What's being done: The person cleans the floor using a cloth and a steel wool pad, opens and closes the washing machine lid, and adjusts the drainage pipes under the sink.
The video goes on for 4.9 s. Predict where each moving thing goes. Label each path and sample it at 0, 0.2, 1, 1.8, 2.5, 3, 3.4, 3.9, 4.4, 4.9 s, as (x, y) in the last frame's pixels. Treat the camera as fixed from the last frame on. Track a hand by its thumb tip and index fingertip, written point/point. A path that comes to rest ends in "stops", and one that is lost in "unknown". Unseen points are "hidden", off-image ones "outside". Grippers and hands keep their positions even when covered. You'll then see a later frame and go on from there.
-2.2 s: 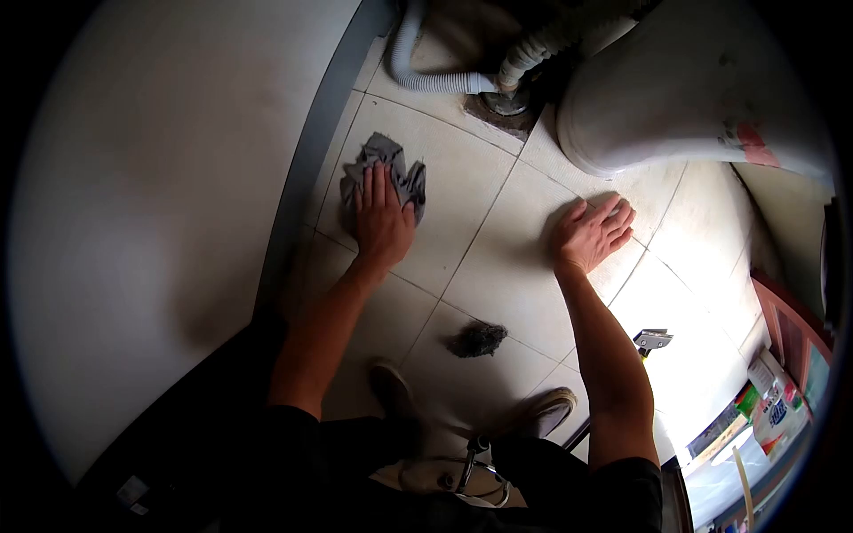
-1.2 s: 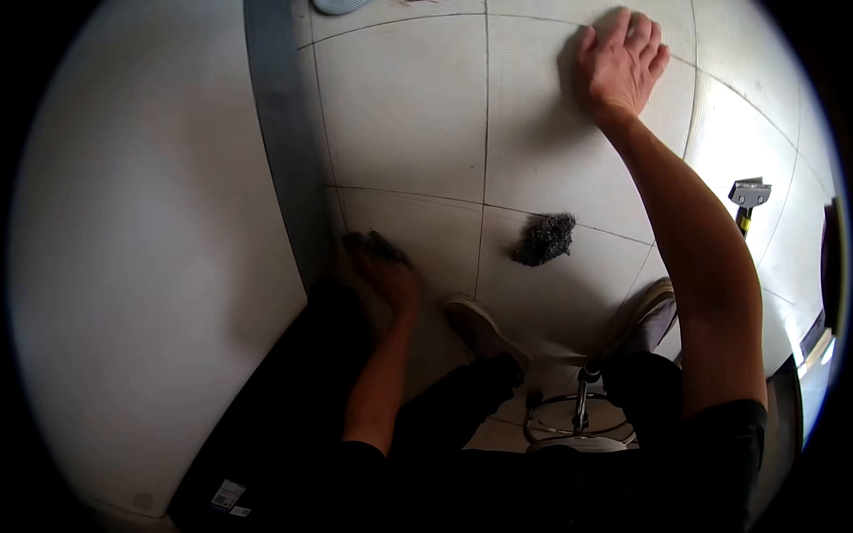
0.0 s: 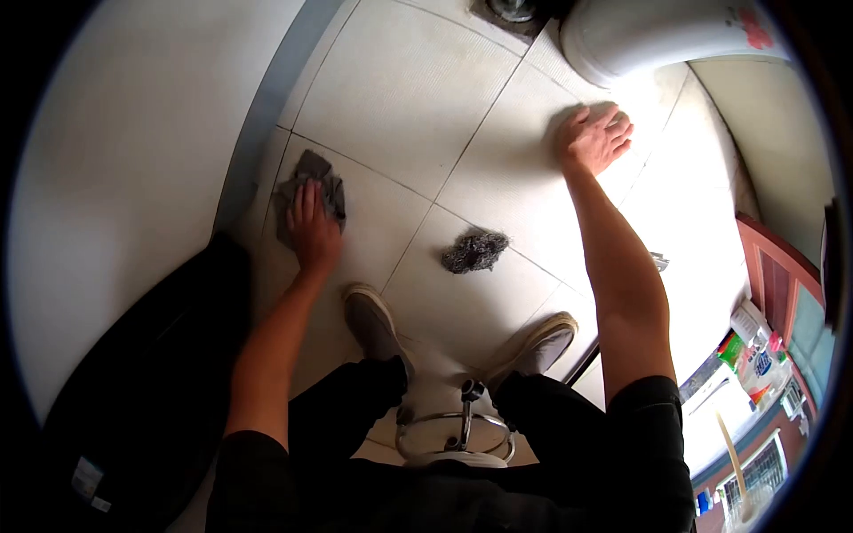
grey cleaning cloth: (311, 191) (322, 156) (548, 325) (684, 208) hidden hidden hidden hidden hidden hidden
left hand: (329, 208)/(316, 177) (356, 162)/(335, 138) (453, 404)/(477, 362) (369, 506)/(370, 462) (375, 505)/(363, 465) (377, 464)/(364, 410) (380, 445)/(371, 386) outside/(300, 505) (326, 510)/(302, 464) (285, 496)/(254, 444)
right hand: (582, 109)/(617, 106) (608, 140)/(623, 128) (558, 332)/(559, 306) (676, 230)/(679, 215) (589, 393)/(598, 377) (688, 447)/(702, 429) outside (676, 369)/(681, 336) (635, 357)/(627, 326) (560, 514)/(565, 468)

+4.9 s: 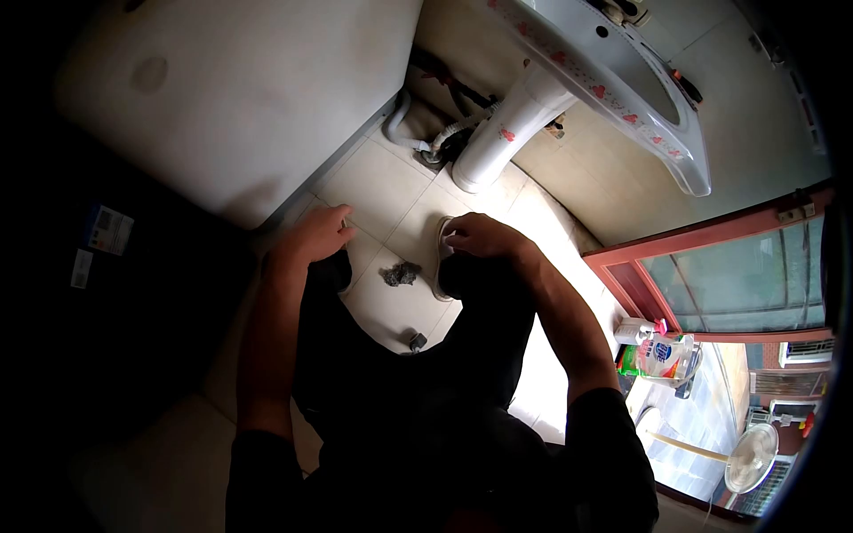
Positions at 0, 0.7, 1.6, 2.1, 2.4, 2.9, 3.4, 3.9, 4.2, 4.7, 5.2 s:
left hand: (350, 231)/(349, 210) (339, 260)/(335, 244) (313, 214)/(312, 202) unknown
right hand: (449, 241)/(446, 237) (425, 228)/(425, 221) (426, 213)/(425, 205) (425, 211)/(426, 206) (432, 191)/(435, 190) (453, 187)/(455, 192) (445, 182)/(448, 188) (439, 190)/(441, 193) (434, 171)/(435, 173) stops

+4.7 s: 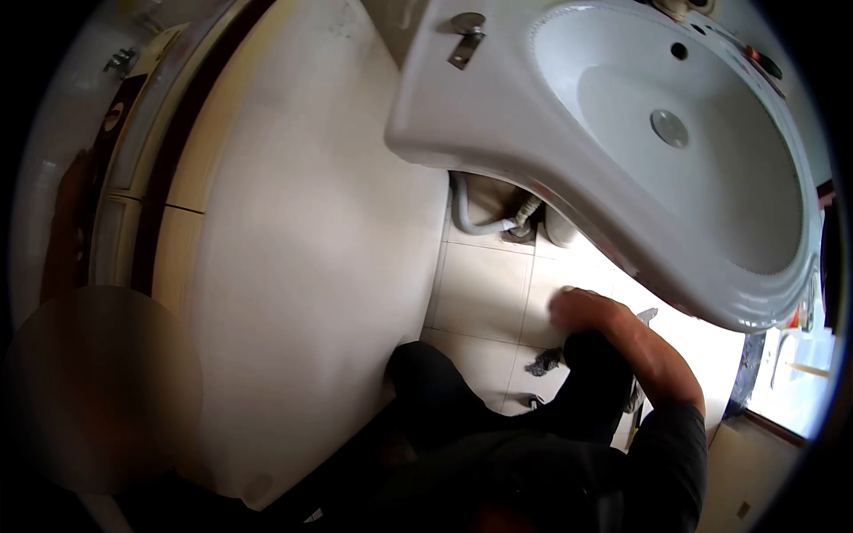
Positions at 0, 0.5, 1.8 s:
floral washing machine lid: (131, 243) (131, 243) (115, 392)
left hand: (88, 149)/(89, 152) (78, 121)/(79, 108) (180, 457)/(96, 421)
right hand: (552, 322)/(550, 312) (554, 327)/(551, 317) (557, 361)/(555, 344)

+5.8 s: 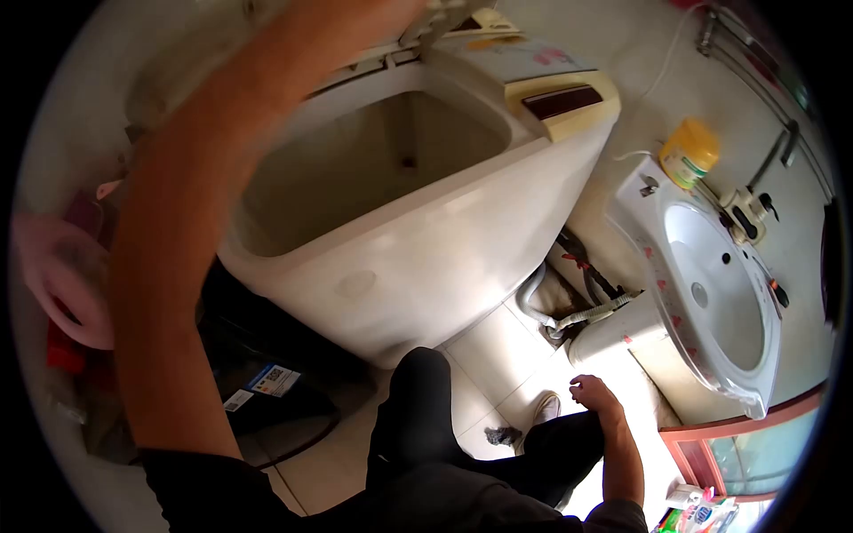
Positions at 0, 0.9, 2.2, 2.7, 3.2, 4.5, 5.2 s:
floral washing machine lid: (300, 33) (396, 118) hidden hidden hidden hidden hidden
left hand: outside (479, 183)/(499, 136) (463, 390)/(458, 382) (438, 403)/(419, 405) (425, 405)/(401, 392) stops
right hand: (572, 390)/(572, 385) (587, 389)/(587, 386) (553, 390)/(553, 394) (556, 350)/(556, 351) (555, 325)/(559, 325) (551, 322)/(556, 322) (553, 319)/(553, 319)

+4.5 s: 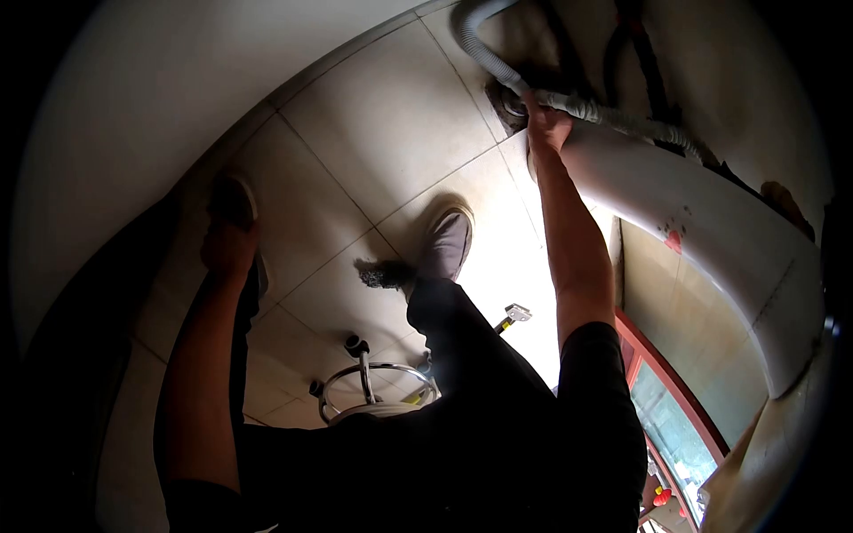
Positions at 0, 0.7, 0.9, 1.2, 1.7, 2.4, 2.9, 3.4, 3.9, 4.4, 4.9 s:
grey corrugated drain hose: (465, 32) (465, 32) (465, 32) (465, 32) (465, 32) (465, 32) (465, 32) (456, 19) (473, 29) (548, 56) (535, 47)
beige corrugated drain hose: (606, 116) (609, 117) (635, 121) (646, 117) (659, 110) (670, 99) (678, 82) (685, 96) stops
right hand: (524, 91)/(534, 94) (535, 91)/(535, 90) (568, 85)/(571, 88) (567, 76)/(569, 88) (592, 65)/(591, 73) (648, 68)/(633, 61) (642, 50)/(637, 35) (490, 86)/(501, 80) (521, 57)/(526, 52) (591, 94)/(595, 94) (585, 90)/(590, 87)

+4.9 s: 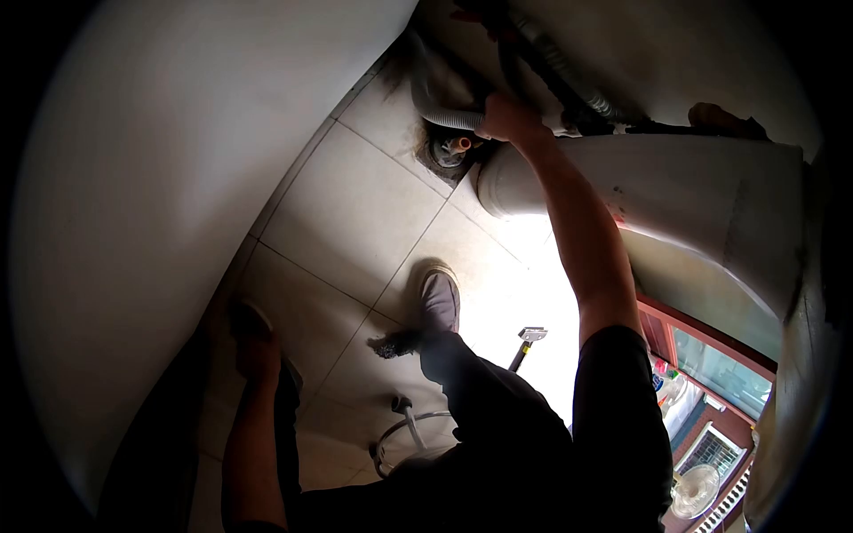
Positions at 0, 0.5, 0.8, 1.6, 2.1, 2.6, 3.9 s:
grey corrugated drain hose: (433, 109) outside outside outside (430, 15) (430, 21) hidden
right hand: (493, 124)/(497, 117) outside outside outside outside outside (389, 336)/(380, 324)

